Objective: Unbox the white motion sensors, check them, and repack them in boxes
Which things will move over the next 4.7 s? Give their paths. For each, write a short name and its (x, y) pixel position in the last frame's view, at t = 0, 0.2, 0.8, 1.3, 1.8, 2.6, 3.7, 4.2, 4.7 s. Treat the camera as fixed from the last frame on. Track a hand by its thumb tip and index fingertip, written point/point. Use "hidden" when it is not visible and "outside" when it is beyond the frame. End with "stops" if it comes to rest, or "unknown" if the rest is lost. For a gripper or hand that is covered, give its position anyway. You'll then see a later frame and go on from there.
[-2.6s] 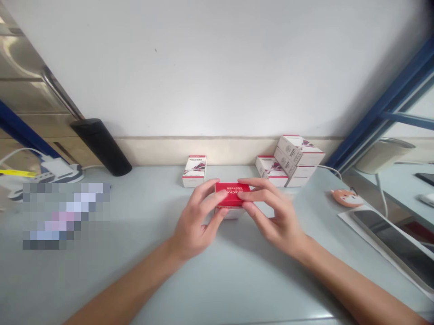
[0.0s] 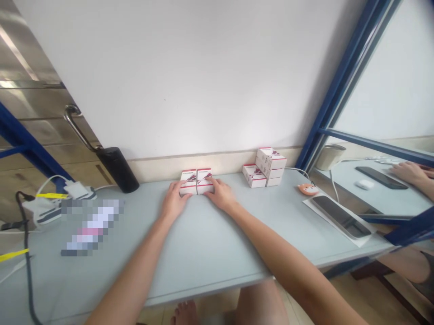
red and white detector box: (254, 176) (254, 176) (254, 176) (246, 176) (236, 178) (234, 190) (229, 192) (234, 190) (229, 188)
left hand: (188, 194)/(186, 183) (189, 193)/(187, 183) (191, 193)/(194, 182) (199, 192)/(205, 190) (211, 201)/(218, 203) (224, 211)/(226, 195) (224, 208)/(229, 196) (230, 205)/(234, 195) (219, 196)/(226, 187)
right hand: (206, 193)/(207, 180) (206, 193)/(207, 180) (217, 177)/(214, 177) (230, 176)/(233, 169) (228, 183)/(231, 171) (236, 185)/(235, 175) (236, 192)/(236, 185) (252, 172)/(243, 175) (241, 187)/(231, 180)

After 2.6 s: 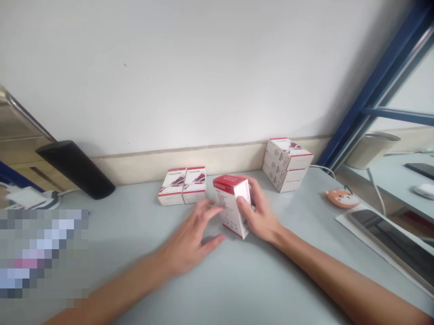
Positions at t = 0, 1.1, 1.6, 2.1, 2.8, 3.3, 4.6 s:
red and white detector box: (233, 205) (224, 209) (232, 207) (224, 205) (220, 200) (223, 194) (219, 195)
small white mounting bracket: hidden hidden hidden (221, 209) (239, 193) (248, 184) (247, 200)
left hand: (219, 232)/(221, 209) (219, 228)/(225, 214) (227, 227)/(231, 216) (209, 212)/(218, 203) (210, 211)/(214, 204) (210, 208)/(213, 192) (208, 211)/(213, 194)
right hand: (236, 197)/(235, 179) (235, 212)/(235, 200) (263, 178)/(247, 182) (244, 204)/(227, 194) (228, 211)/(225, 202) (249, 188)/(249, 182) (239, 203)/(237, 205)

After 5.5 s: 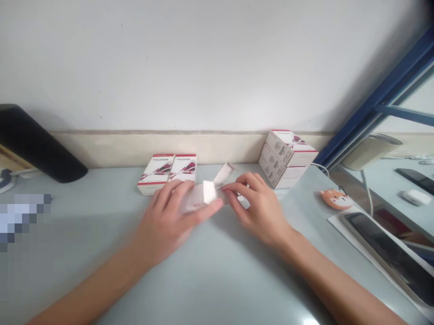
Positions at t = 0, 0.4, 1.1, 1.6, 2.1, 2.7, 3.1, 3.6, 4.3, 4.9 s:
red and white detector box: (202, 197) (216, 214) (200, 171) (235, 174) (225, 173) stops
white motion sensor: hidden hidden (270, 178) (280, 200) (226, 207) (225, 203) (210, 207) (211, 212) (222, 227) (206, 221)
clear plastic bag: hidden hidden (274, 173) (275, 194) (229, 197) (240, 174) (240, 145) (236, 150) (231, 156) (231, 156)
left hand: (194, 206)/(217, 201) (204, 221)/(240, 221) (193, 187)/(218, 164) (223, 188)/(246, 165) (232, 212)/(235, 201) (219, 206)/(226, 197) (214, 209)/(224, 201) (203, 206)/(224, 204) (212, 216)/(233, 210) (200, 205)/(213, 217)
right hand: (230, 194)/(223, 192) (224, 200)/(218, 201) (310, 154)/(300, 160) (303, 185)/(301, 185) (242, 180)/(241, 179) (248, 134)/(258, 136) (238, 127)/(245, 121) (225, 175)/(224, 168) (244, 174)/(230, 192) (316, 137)/(288, 153)

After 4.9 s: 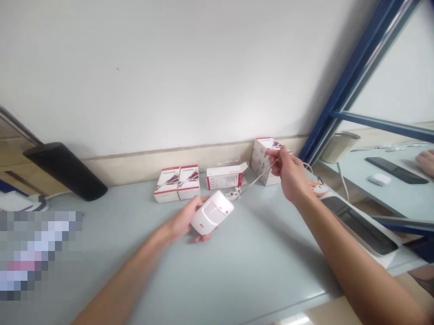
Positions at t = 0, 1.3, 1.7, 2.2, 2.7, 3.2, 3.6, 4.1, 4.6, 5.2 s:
white motion sensor: (212, 213) (197, 211) (195, 209) (194, 210) (190, 207) (189, 206) (189, 201) (189, 201) (195, 206) (207, 212)
clear plastic bag: (227, 162) (227, 162) (227, 162) (227, 162) (227, 162) (227, 162) (227, 162) (224, 164) (229, 173) (226, 178)
left hand: (206, 202)/(217, 211) (190, 201)/(206, 207) (186, 202)/(201, 203) (186, 202)/(198, 203) (182, 200)/(195, 196) (182, 199)/(193, 197) (183, 196)/(193, 197) (184, 195)/(195, 196) (185, 203)/(192, 197) (200, 210)/(205, 207)
right hand: (282, 143)/(267, 156) (277, 147)/(277, 161) (274, 151)/(271, 153) (266, 157)/(274, 155) (231, 188)/(229, 181) (221, 213)/(211, 194) (238, 161)/(231, 162) (219, 160)/(219, 162) (237, 177)/(233, 176) (236, 182)/(228, 181)

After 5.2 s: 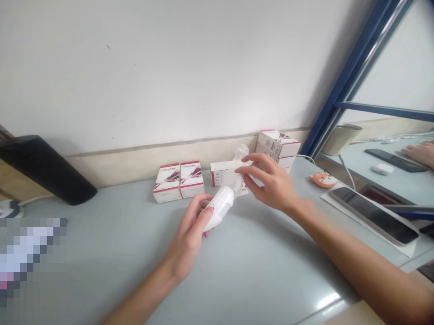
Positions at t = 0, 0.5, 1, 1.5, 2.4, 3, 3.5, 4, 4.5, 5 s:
white motion sensor: (217, 209) (207, 204) (208, 204) (217, 205) (219, 199) (220, 201) (200, 190) (199, 194) (211, 199) (215, 202)
clear plastic bag: (235, 171) (226, 169) (218, 169) (220, 172) (220, 195) (220, 199) (203, 190) (203, 194) (214, 200) (218, 202)
left hand: (210, 206)/(213, 204) (200, 198)/(208, 189) (199, 200)/(209, 196) (206, 207)/(205, 185) (222, 219)/(217, 194) (225, 216)/(220, 202) (206, 196)/(202, 183) (205, 196)/(203, 181) (207, 210)/(203, 193) (214, 212)/(211, 196)
right hand: (247, 174)/(238, 173) (249, 173)/(248, 163) (223, 193)/(223, 206) (225, 200)/(234, 203) (229, 220)/(234, 214) (227, 223)/(232, 216) (229, 196)/(234, 200) (223, 195)/(224, 195) (231, 191)/(238, 192) (231, 186)/(237, 193)

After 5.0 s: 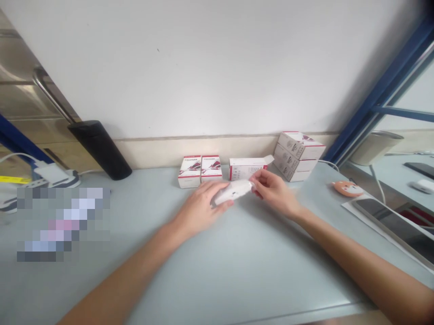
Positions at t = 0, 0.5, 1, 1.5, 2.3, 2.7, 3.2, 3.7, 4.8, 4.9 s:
red and white detector box: (248, 168) (248, 168) (248, 168) (248, 168) (253, 168) (250, 178) (228, 199) (236, 208) (230, 204) (229, 204)
white motion sensor: (233, 191) (230, 198) (234, 180) (222, 189) (308, 141) (290, 144) hidden hidden hidden hidden
clear plastic bag: (235, 191) (230, 201) (236, 180) (224, 190) (311, 138) (294, 138) hidden hidden hidden hidden
small white mounting bracket: (258, 185) (258, 185) (258, 185) (258, 185) (258, 185) (258, 185) (258, 185) hidden (240, 195) (239, 195)
left hand: (231, 200)/(229, 185) (219, 183)/(226, 186) (232, 187)/(236, 186) (212, 175)/(223, 190) (262, 162)/(254, 153) (251, 167)/(248, 159) (219, 191)/(217, 179) (228, 215)/(224, 177) (228, 216)/(229, 203) (225, 215)/(226, 202)
right hand: (249, 178)/(254, 186) (249, 182)/(256, 194) (249, 180)/(256, 190) (245, 196)/(249, 199) (286, 151)/(325, 129) (276, 162)/(313, 132) (251, 194)/(242, 177) (274, 168)/(266, 164) (244, 192)/(239, 198) (244, 192)/(235, 199)

